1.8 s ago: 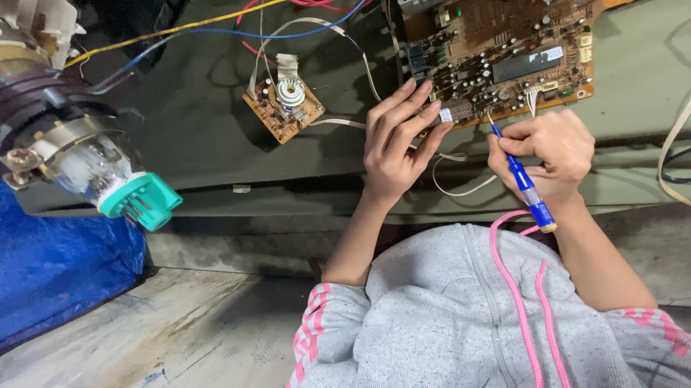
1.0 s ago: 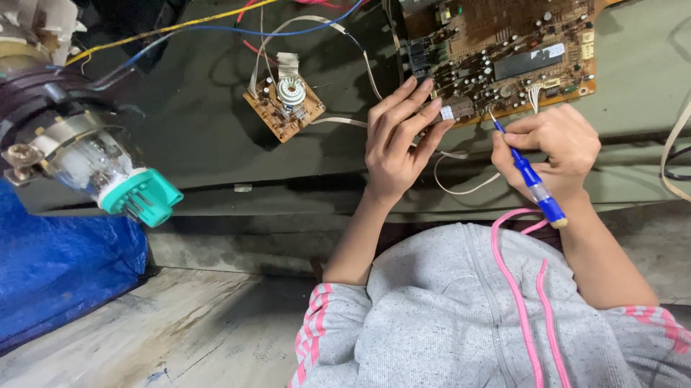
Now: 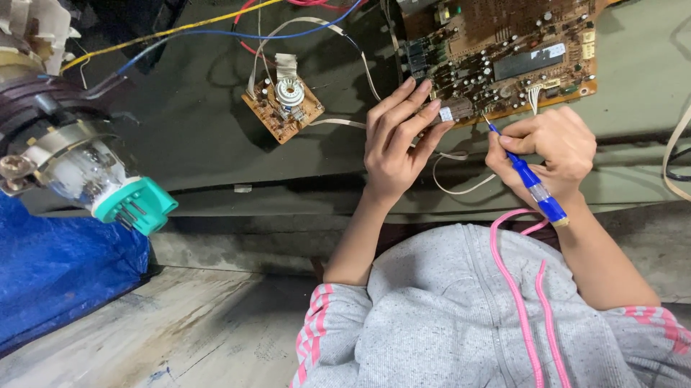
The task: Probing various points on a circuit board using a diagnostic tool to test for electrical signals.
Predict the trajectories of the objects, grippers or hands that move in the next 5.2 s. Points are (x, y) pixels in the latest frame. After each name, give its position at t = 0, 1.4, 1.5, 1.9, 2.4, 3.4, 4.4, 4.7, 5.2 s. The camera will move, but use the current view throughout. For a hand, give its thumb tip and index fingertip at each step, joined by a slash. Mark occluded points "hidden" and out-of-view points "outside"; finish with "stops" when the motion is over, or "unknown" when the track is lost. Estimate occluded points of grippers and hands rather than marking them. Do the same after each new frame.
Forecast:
blue tester screwdriver: (530, 178) (526, 187) (527, 187) (528, 188) (534, 192) (516, 195) (506, 186) (510, 186) (504, 186)
left hand: (451, 120)/(438, 103) (479, 115)/(478, 111) (481, 115)/(481, 110) (484, 114)/(484, 111) (479, 126)/(480, 119) (444, 123)/(433, 113) (445, 115)/(435, 107) (459, 116)/(449, 102) (485, 113)/(467, 95)
right hand: (493, 135)/(510, 152) (501, 136)/(513, 154) (501, 137)/(513, 155) (502, 138)/(515, 156) (502, 146)/(517, 160) (492, 151)/(508, 158) (490, 137)/(504, 151) (491, 137)/(504, 147) (482, 145)/(499, 152)

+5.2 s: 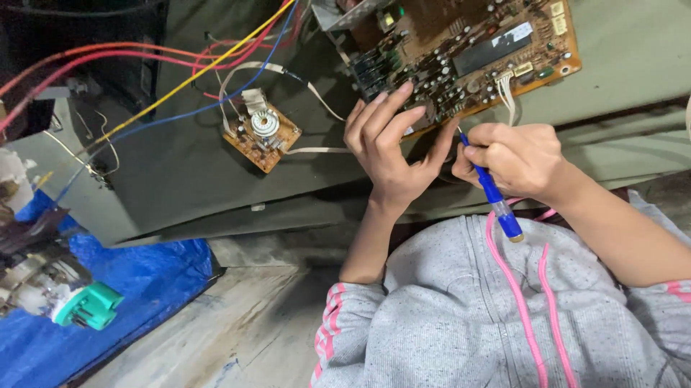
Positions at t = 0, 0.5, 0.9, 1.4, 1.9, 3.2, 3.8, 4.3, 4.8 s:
blue tester screwdriver: (490, 189) (503, 173) (504, 167) (506, 165) (503, 162) (505, 164) (507, 177) (501, 172) (481, 171)
left hand: (454, 115)/(417, 109) (464, 107)/(432, 103) (464, 102)/(433, 98) (463, 102)/(433, 98) (462, 102)/(433, 99) (463, 103)/(436, 96) (427, 128)/(404, 119) (415, 135)/(386, 134) (418, 127)/(406, 123)
right hand: (462, 145)/(478, 152) (475, 124)/(483, 140) (480, 118)/(488, 137) (481, 115)/(490, 138) (479, 112)/(488, 133) (481, 112)/(489, 136) (473, 132)/(486, 146) (467, 125)/(478, 136) (458, 123)/(468, 138)

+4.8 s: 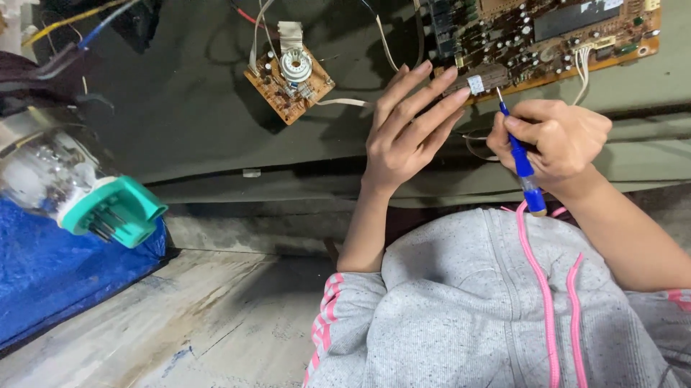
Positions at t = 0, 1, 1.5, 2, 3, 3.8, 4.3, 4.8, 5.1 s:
left hand: (463, 105)/(464, 93) (467, 121)/(462, 108) (498, 148)/(492, 97) (503, 150)/(496, 94) (491, 140)/(500, 91) (489, 144)/(498, 88) (489, 141)/(499, 88) (472, 132)/(491, 97) (445, 120)/(462, 107)
right hand: (502, 108)/(515, 122) (511, 117)/(527, 133) (498, 111)/(517, 125) (497, 111)/(519, 127) (503, 109)/(522, 128) (499, 106)/(518, 126) (500, 107)/(516, 126) (508, 109)/(527, 125) (498, 113)/(513, 130)

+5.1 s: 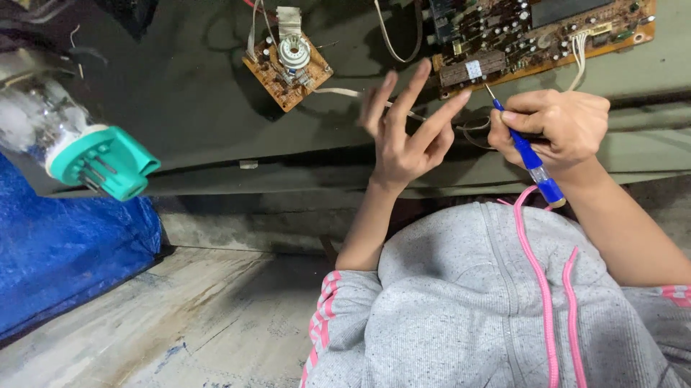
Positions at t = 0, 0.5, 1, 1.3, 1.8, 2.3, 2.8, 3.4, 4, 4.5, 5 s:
left hand: (446, 110)/(463, 96) (438, 105)/(448, 91) (434, 104)/(445, 90) (436, 103)/(447, 89) (435, 103)/(448, 89) (435, 103)/(446, 88) (437, 102)/(447, 88) (436, 103)/(450, 89) (455, 106)/(466, 86) (457, 102)/(467, 82) (431, 94)/(445, 85)

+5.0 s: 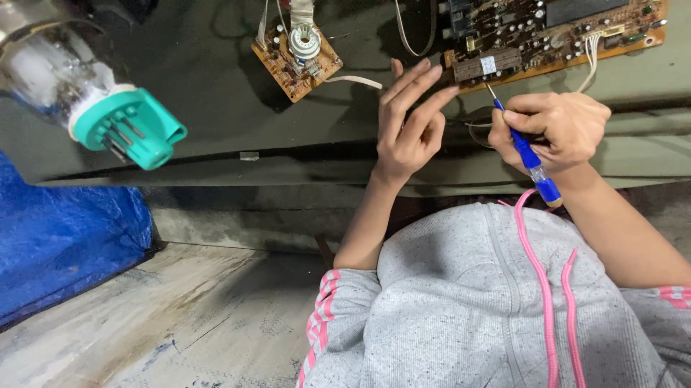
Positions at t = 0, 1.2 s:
blue tester screwdriver: (526, 152) (512, 155)
right hand: (499, 105)/(515, 120) (483, 108)/(499, 121)

